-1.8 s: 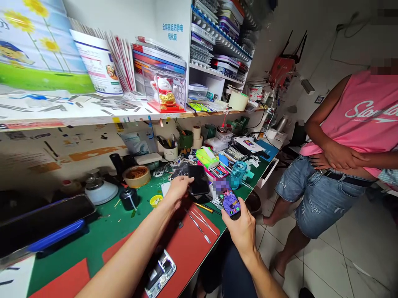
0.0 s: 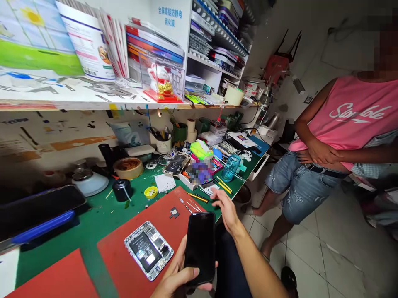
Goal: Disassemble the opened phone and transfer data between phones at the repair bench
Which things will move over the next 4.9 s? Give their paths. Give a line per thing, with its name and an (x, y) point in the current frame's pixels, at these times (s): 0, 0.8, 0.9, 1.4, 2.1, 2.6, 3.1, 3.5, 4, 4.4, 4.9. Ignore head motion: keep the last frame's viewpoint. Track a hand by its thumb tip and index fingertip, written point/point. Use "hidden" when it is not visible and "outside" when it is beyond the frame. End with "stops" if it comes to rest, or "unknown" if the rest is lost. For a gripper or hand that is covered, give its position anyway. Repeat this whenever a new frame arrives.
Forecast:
right hand: (221, 194)/(213, 200) (233, 288)/(223, 282) (230, 294)/(217, 291) outside outside/(206, 297) outside outside outside/(200, 297) outside outside/(203, 292) outside/(203, 292)

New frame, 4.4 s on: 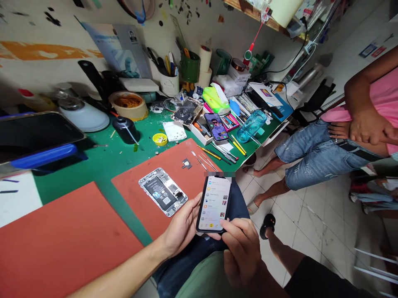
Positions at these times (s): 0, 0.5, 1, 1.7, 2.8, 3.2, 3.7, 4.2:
black smartphone in dark case: (214, 204) (214, 203) (214, 204) (212, 202) (182, 193) (160, 190) (146, 197) (148, 197)
left hand: (203, 196)/(217, 192) (203, 196)/(216, 190) (203, 196)/(215, 191) (202, 198)/(212, 186) (187, 220)/(172, 181) (144, 191)/(151, 175) (131, 190)/(148, 179) (121, 190)/(154, 179)
right hand: (230, 249)/(218, 237) (231, 249)/(218, 237) (218, 253)/(212, 240) (226, 267)/(216, 257) (229, 201)/(237, 191) stops

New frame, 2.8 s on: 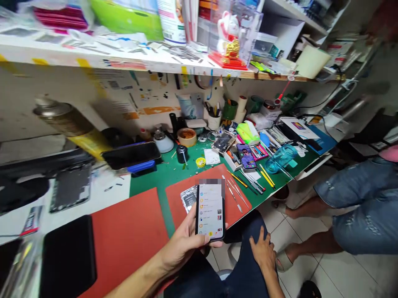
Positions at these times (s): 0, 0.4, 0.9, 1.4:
black smartphone in dark case: (210, 211) (195, 204) (185, 208) (186, 208)
left hand: (211, 238)/(204, 199) (185, 202)/(191, 190) (178, 199)/(188, 193) (173, 198)/(192, 193)

